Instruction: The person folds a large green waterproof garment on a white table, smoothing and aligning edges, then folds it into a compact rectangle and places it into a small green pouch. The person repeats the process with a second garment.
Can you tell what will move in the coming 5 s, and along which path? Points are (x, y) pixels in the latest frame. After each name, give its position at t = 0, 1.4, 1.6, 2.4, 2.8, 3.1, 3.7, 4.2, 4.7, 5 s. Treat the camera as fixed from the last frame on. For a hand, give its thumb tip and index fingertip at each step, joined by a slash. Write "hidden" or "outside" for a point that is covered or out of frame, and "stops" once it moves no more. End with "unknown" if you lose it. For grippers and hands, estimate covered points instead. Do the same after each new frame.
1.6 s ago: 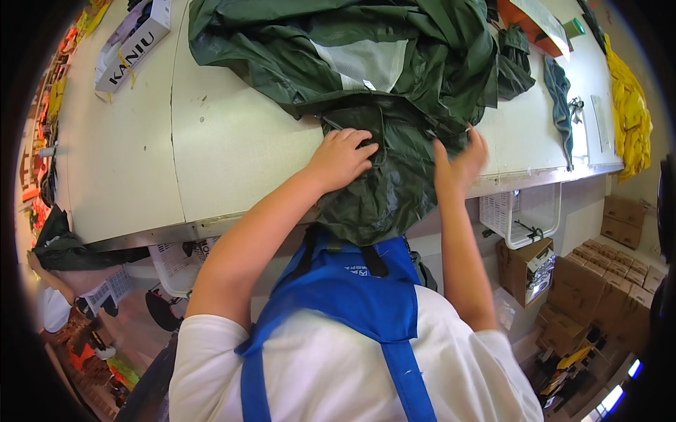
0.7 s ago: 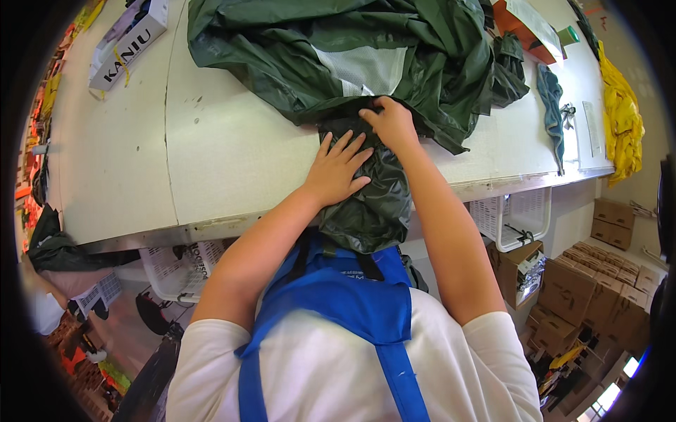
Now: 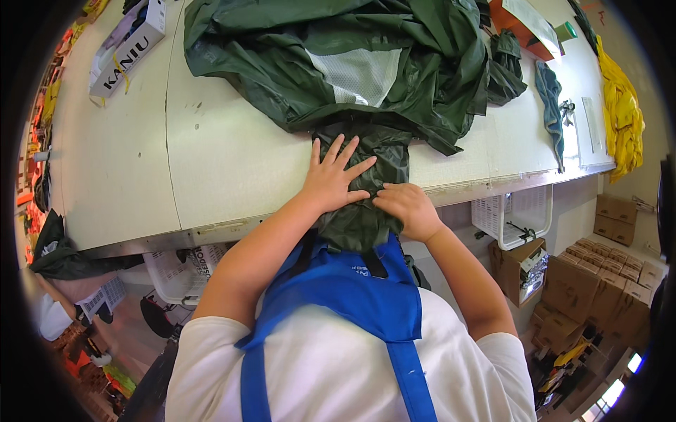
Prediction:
large green waterproof jacket: (349, 57) (347, 48) (346, 47) (347, 45) (346, 44) (346, 43) (346, 39) (347, 46) (354, 57) (357, 59)
left hand: (366, 194)/(374, 160) (362, 158)/(364, 141) (359, 159)/(366, 139) (364, 122)/(365, 116) (359, 131)/(365, 120) (360, 116)/(373, 102) (339, 121)/(357, 106) (345, 142)/(345, 131) (404, 166)/(406, 158) (412, 166)/(404, 161)
right hand: (395, 209)/(383, 192) (380, 158)/(381, 146) (386, 144)/(387, 133) (397, 121)/(407, 119) (405, 117)/(412, 115) (392, 137)/(400, 121) (408, 127)/(413, 116) (407, 153)/(409, 147) (424, 170)/(425, 156) (424, 167)/(422, 160)

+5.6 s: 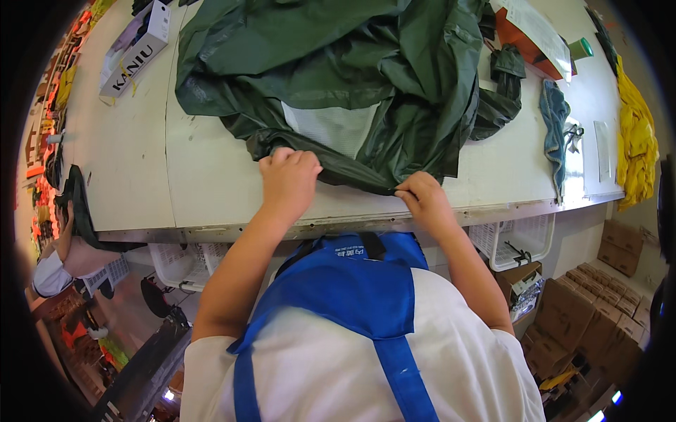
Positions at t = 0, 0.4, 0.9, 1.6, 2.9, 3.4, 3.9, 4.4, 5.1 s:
large green waterproof jacket: (338, 80) (335, 74) (334, 70) (337, 78) (358, 74) (342, 75) (344, 93) (342, 80) (362, 73)
pink-handled thread snips: hidden hidden hidden (496, 48) (546, 118) (541, 120) (533, 123) (518, 129) (506, 142)
left hand: (320, 169)/(316, 169) (335, 176)/(333, 170) (290, 134)/(286, 127) (291, 206)/(302, 184) (393, 130)/(390, 121) (271, 141)/(263, 126) (462, 152)/(476, 158) (408, 124)/(423, 129) (420, 162)/(437, 158)
right hand: (399, 192)/(403, 191) (357, 184)/(363, 176) (362, 186)/(368, 180) (522, 113)/(524, 109) (546, 116)/(544, 110) (510, 96)/(514, 87) (500, 134)/(491, 114) (506, 156)/(511, 130) (498, 174)/(505, 146)

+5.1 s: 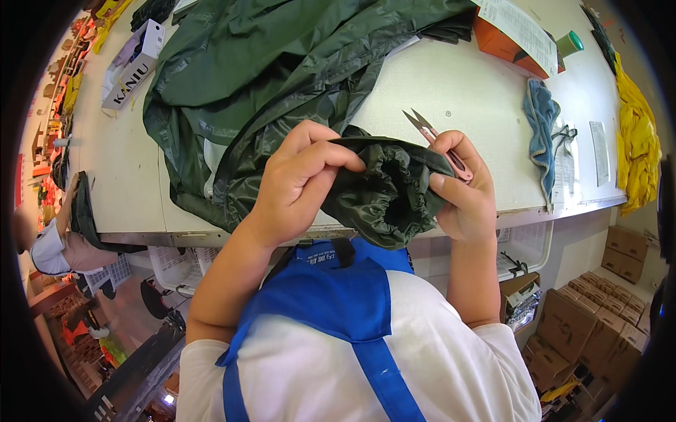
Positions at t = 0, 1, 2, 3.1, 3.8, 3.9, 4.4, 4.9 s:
large green waterproof jacket: (269, 95) (262, 100) (267, 86) (302, 93) (282, 95) (278, 97) (288, 91) (302, 110)
pink-handled thread snips: (437, 143) (440, 135) hidden hidden (353, 70) (356, 77) (395, 111) (469, 109)
left hand: (333, 171)/(350, 166) (390, 194)/(394, 127) (413, 164)/(422, 152) (310, 51)/(311, 46) (257, 108)/(266, 100) (255, 113)/(267, 103) (249, 114)/(270, 103) (190, 134)/(162, 135)
right hand: (429, 180)/(439, 148) (405, 164)/(430, 139) (452, 163)/(469, 142) (519, 201)/(526, 191) (354, 85)/(350, 75) (357, 88)/(351, 83) (379, 123)/(382, 119) (452, 118)/(458, 113)

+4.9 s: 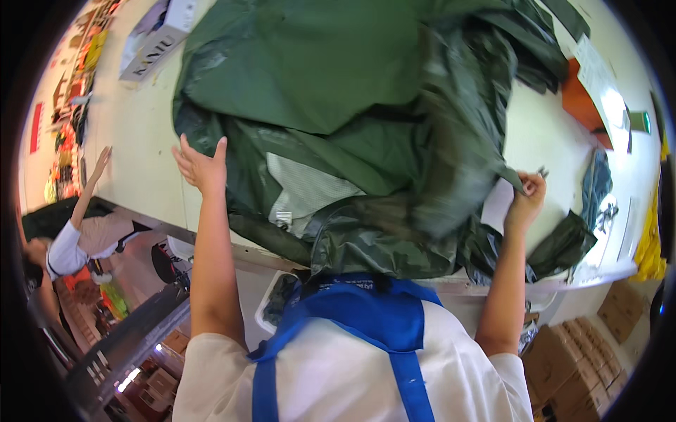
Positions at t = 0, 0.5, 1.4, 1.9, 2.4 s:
large green waterproof jacket: (354, 127) (333, 143) (334, 189) (235, 226) (325, 176)
pink-handled thread snips: (536, 179) (413, 183) (522, 238) (303, 178) hidden
left hand: (217, 138)/(184, 137) (194, 183)/(195, 171) (194, 220)/(206, 205) (234, 293)/(212, 251) (269, 223)/(253, 193)
right hand: (515, 178)/(523, 177) (391, 229)/(391, 222) (521, 258)/(516, 248) (284, 214)/(312, 154) (367, 165)/(376, 161)

